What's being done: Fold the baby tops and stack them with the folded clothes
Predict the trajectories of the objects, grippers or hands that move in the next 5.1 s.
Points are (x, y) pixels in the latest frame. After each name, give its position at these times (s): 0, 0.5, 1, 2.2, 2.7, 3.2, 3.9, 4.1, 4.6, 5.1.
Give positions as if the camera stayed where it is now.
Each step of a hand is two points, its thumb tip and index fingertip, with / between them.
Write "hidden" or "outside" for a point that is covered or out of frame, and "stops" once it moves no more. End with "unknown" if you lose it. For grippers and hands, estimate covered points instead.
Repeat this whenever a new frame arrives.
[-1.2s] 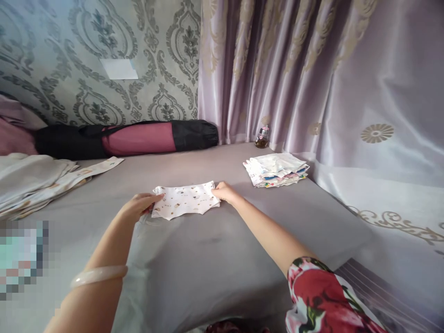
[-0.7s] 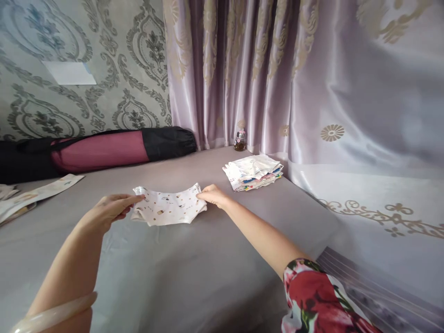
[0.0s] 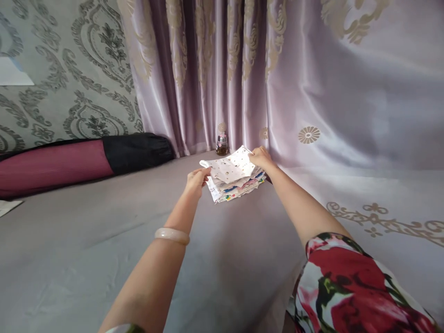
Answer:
left hand: (212, 168)/(208, 171) (223, 167)/(219, 170) (221, 172)/(219, 177) (217, 178)/(211, 171) (101, 229)/(89, 227) (69, 231)/(65, 234) outside outside unknown
right hand: (250, 154)/(251, 156) (254, 153)/(256, 154) (253, 158)/(255, 160) (236, 157)/(237, 156) (222, 165)/(229, 161) (190, 184)/(190, 178) (94, 256)/(105, 236) stops

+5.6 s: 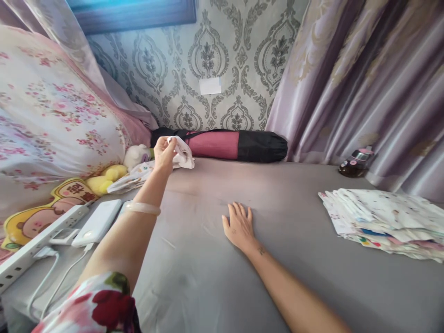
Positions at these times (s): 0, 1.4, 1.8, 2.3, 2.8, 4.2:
plain white long-sleeved baby top: (180, 154) (245, 177) (249, 177) (255, 184) (284, 205) (238, 191)
left hand: (177, 135)/(172, 141) (260, 198)/(261, 187) (250, 186)/(254, 184) (237, 175)/(239, 173) (253, 184)/(249, 174) (210, 156)/(207, 153)
right hand: (226, 216)/(228, 205) (266, 181)/(267, 189) (270, 178)/(271, 184) (279, 178)/(277, 179) (331, 180)/(325, 176) (312, 152)/(301, 152)

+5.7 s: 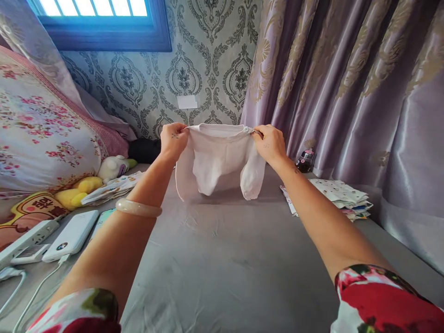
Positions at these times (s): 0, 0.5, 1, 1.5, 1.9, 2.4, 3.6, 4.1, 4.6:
plain white long-sleeved baby top: (219, 159) (220, 171) (213, 178) (221, 233) (222, 241) (221, 236) (215, 217) stops
right hand: (254, 132)/(249, 133) (256, 133)/(249, 133) (265, 139)/(258, 141) (241, 178)/(240, 181) (237, 192)/(235, 193) (233, 190)/(232, 189) unknown

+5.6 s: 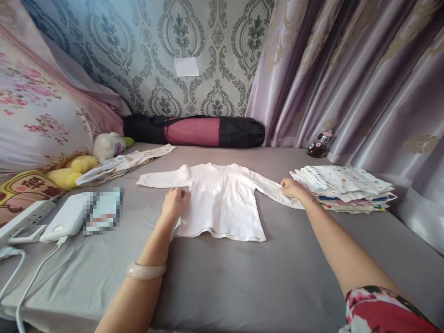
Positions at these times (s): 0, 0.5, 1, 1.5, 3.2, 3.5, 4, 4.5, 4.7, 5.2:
left hand: (188, 193)/(185, 195) (190, 194)/(186, 199) (195, 214)/(181, 219) (187, 220)/(172, 222) (190, 183)/(190, 178) (187, 186)/(189, 181) (235, 217)/(226, 201) (241, 224)/(231, 202) (242, 224)/(232, 202) (239, 222)/(225, 198)
right hand: (283, 189)/(280, 187) (278, 181)/(276, 179) (254, 218)/(267, 229) (260, 228)/(271, 235) (254, 187)/(252, 184) (258, 190)/(253, 188) (230, 199)/(230, 190) (226, 177)/(228, 171) (228, 173)/(228, 168) (235, 166)/(233, 166)

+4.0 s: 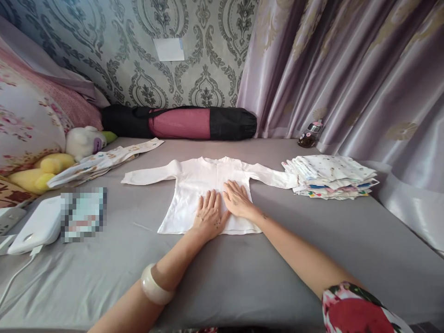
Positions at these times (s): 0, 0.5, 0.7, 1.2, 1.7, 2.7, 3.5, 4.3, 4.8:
left hand: (229, 211)/(220, 195) (236, 217)/(225, 196) (236, 217)/(226, 196) (234, 215)/(219, 192) (232, 211)/(218, 192) (211, 200)/(190, 187) (223, 221)/(210, 193) (228, 188)/(224, 189) (284, 189)/(285, 184)
right hand: (224, 193)/(223, 184) (219, 171)/(220, 164) (221, 166)/(221, 161) (228, 159)/(226, 159) (228, 158)/(225, 157) (201, 157)/(199, 156) (222, 207)/(219, 193) (237, 197)/(238, 185) (237, 201)/(238, 186)

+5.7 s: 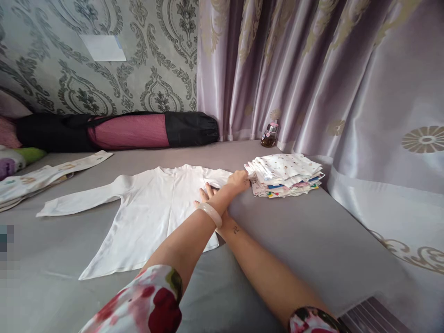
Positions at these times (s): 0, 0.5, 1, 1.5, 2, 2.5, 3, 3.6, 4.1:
plain white long-sleeved baby top: (160, 214) (157, 211) (168, 212) (172, 209) stops
left hand: (246, 179)/(247, 180) (214, 147)/(212, 147) (174, 160)/(168, 160) (161, 182)/(155, 176) unknown
right hand: (197, 204)/(200, 190) (196, 202)/(201, 191) (197, 202)/(201, 191) (199, 203)/(197, 196) (212, 176)/(210, 177) (206, 168)/(208, 168) (209, 167)/(211, 169) (191, 177)/(200, 167) (192, 177)/(201, 168)

